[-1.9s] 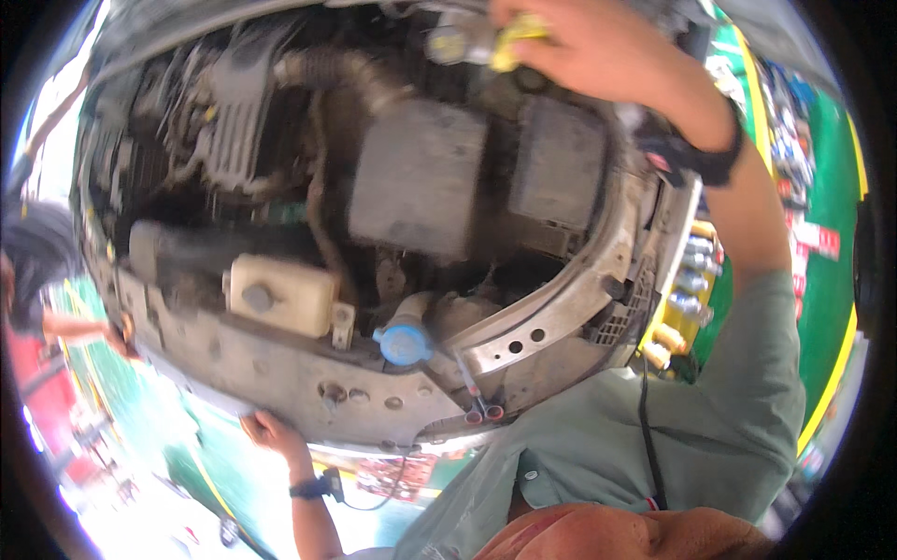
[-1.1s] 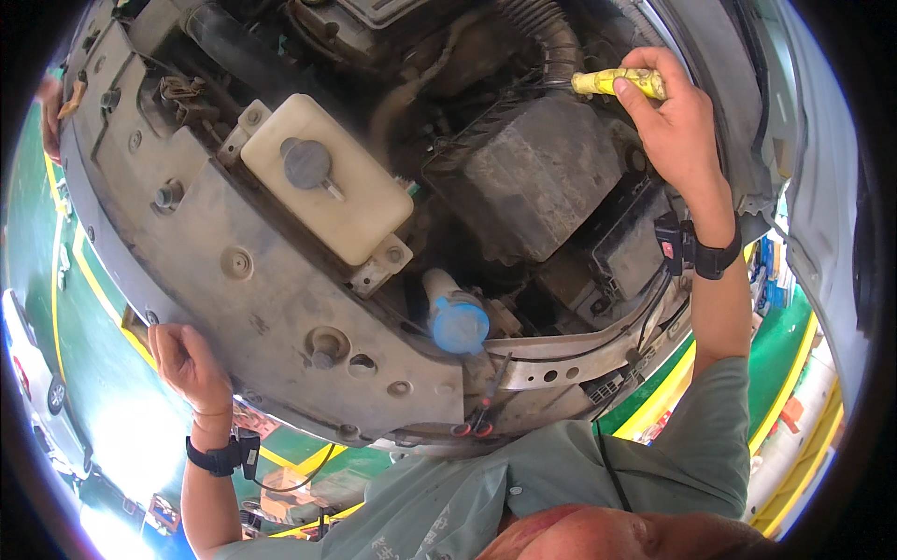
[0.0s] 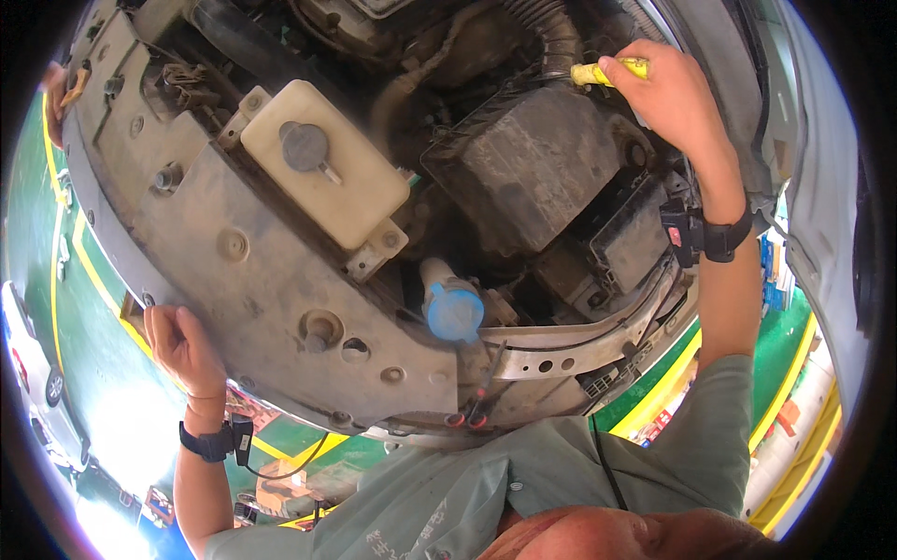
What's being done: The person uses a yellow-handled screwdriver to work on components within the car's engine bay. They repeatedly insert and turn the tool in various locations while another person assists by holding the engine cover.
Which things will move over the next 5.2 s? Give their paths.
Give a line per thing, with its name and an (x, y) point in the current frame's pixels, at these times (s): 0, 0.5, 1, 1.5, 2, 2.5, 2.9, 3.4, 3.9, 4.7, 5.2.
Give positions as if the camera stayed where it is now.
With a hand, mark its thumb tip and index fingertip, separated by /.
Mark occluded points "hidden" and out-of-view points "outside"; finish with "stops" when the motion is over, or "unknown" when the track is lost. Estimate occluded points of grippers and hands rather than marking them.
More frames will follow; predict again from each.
yellow-handled screwdriver: (582, 74) (586, 65) (577, 71) (584, 55) (574, 56) (577, 58) (584, 63) hidden hidden (587, 65) (569, 57)
left hand: (179, 309)/(182, 324) (181, 304)/(183, 321) (184, 306)/(186, 325) (184, 286)/(184, 300) (185, 274)/(178, 283) (183, 272)/(175, 280) (179, 271)/(170, 279) (172, 275)/(168, 290) (169, 277)/(163, 289) (177, 278)/(170, 287) (178, 276)/(172, 285)
right hand: (606, 61)/(626, 63) (607, 70)/(627, 62) (614, 78)/(617, 57) (592, 45)/(598, 31) (576, 35)/(585, 19) (573, 23)/(581, 15) (591, 41)/(589, 26) (591, 36)/(593, 32) (595, 48)/(595, 36) (597, 25)/(599, 18) (585, 23)/(593, 23)

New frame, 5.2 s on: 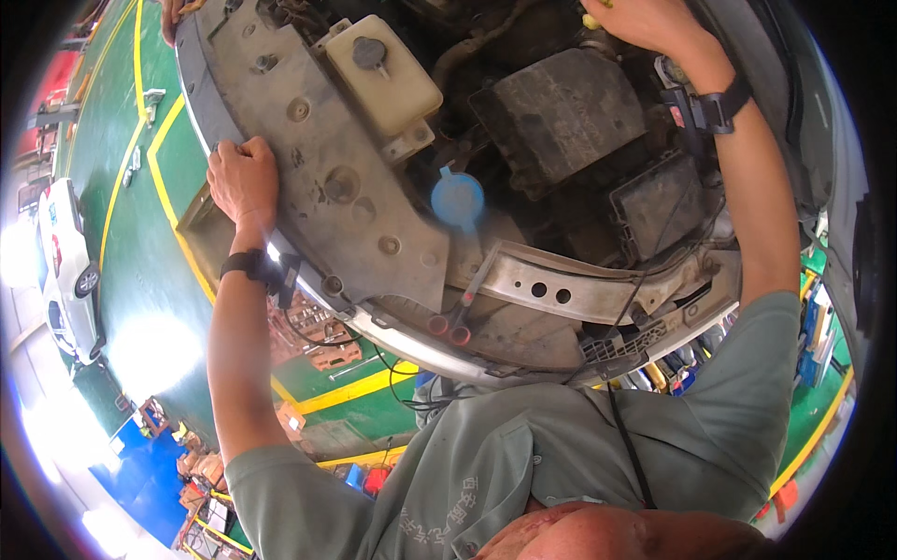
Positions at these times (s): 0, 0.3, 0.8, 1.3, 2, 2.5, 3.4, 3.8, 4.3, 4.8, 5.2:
left hand: (247, 144)/(239, 154) (248, 143)/(241, 154) (249, 142)/(241, 153) (250, 142)/(241, 153) (250, 141)/(242, 153) (250, 140)/(242, 153) (258, 145)/(258, 157) (264, 148)/(265, 159) (265, 158)/(265, 167) stops

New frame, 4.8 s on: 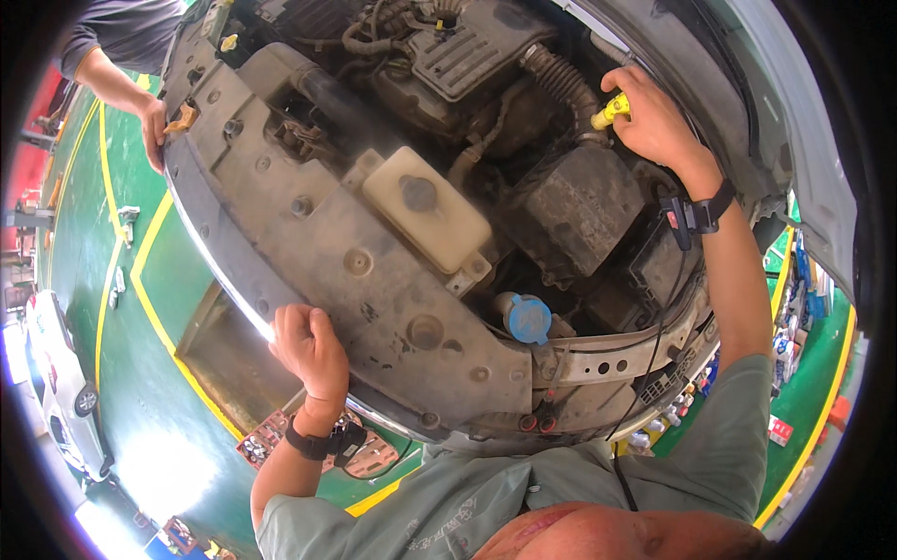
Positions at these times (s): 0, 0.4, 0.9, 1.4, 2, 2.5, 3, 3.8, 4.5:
right hand: (612, 95)/(613, 85) (615, 96)/(620, 88) (619, 101)/(623, 89) (621, 103)/(623, 88) (620, 97)/(624, 90) (630, 109)/(628, 91) (625, 104)/(625, 93) (629, 105)/(638, 114) (624, 113)/(627, 116)

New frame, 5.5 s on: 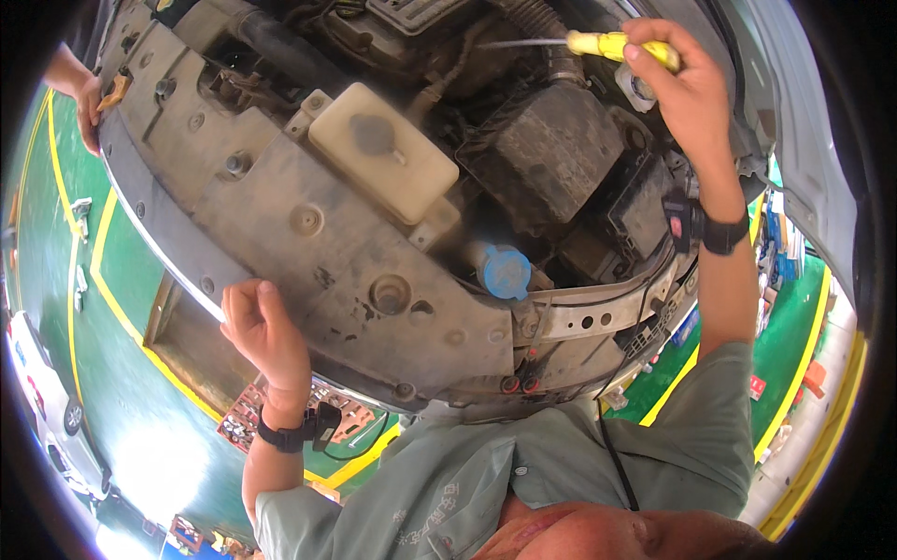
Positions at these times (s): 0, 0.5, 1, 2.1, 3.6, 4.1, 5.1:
yellow-handled screwdriver: (579, 43) (305, 289) (293, 314) (299, 321) stops
left hand: (265, 283)/(271, 295) (250, 293)/(266, 278) (234, 278)/(260, 291) (239, 275)/(269, 287) (248, 272)/(275, 286) stops
right hand: (627, 59)/(624, 45) (384, 309)/(385, 307) (438, 79)/(450, 71) (529, 74)/(527, 73) (533, 73)/(534, 74) (532, 73)/(536, 75) (470, 123)/(477, 113)

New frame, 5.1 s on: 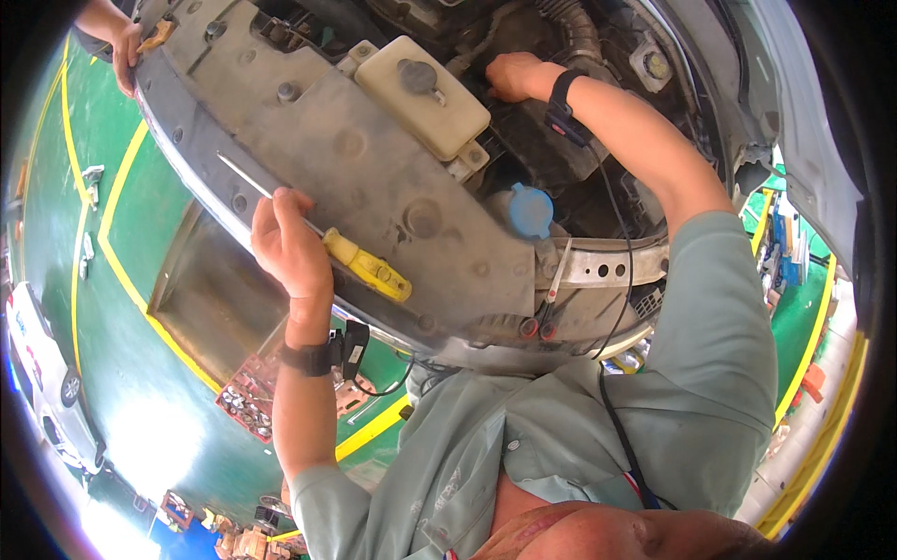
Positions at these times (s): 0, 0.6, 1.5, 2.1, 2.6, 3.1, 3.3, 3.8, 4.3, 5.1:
yellow-handled screwdriver: (334, 242) (336, 235) (331, 235) (331, 234) (329, 236) (323, 234) (318, 233) (312, 220) (321, 217) (341, 204)
left hand: (280, 190)/(307, 205) (282, 186)/(308, 201) (281, 185)/(305, 201) (280, 184)/(305, 199) (278, 186)/(303, 198) (274, 185)/(298, 196) (275, 184)/(298, 197) (273, 172)/(290, 184) (273, 172)/(294, 183) (286, 159)/(310, 172)
right hand: (496, 92)/(502, 84) (503, 92)/(502, 85) (494, 89)/(498, 87) (492, 89)/(496, 84) (491, 88)/(492, 84) (485, 87)/(486, 80) (497, 114)/(497, 103) (538, 181)/(538, 174) (533, 184)/(532, 175) (541, 180)/(540, 170)

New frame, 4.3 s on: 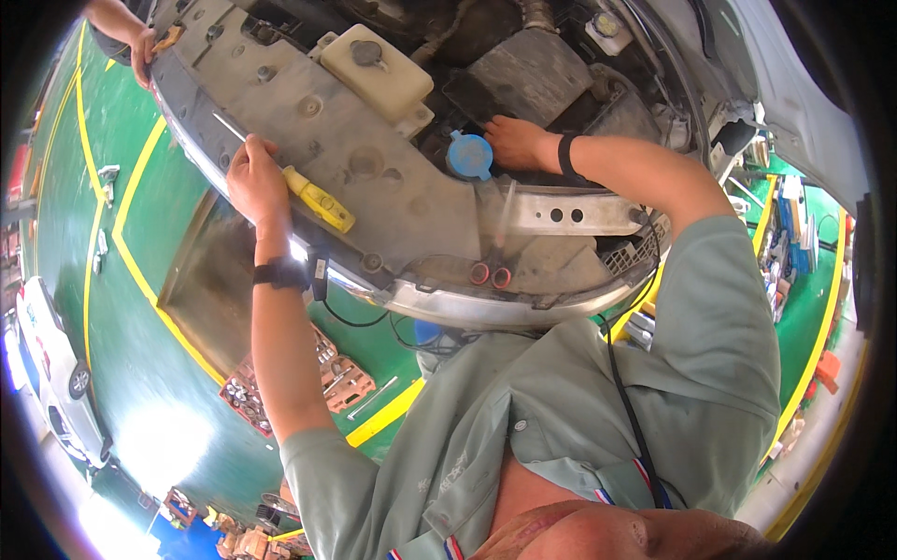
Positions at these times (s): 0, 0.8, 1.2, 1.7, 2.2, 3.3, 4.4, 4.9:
yellow-handled screwdriver: (292, 178) (309, 166) (310, 167) (307, 167) (305, 169) (292, 174) (289, 176) (284, 174)
right hand: (501, 155)/(500, 147) (509, 152)/(509, 143) (508, 153)/(507, 143) (509, 149)/(510, 143) (506, 154)/(506, 145) (501, 154)/(499, 143) (498, 155)/(496, 143) (508, 120)/(506, 111)

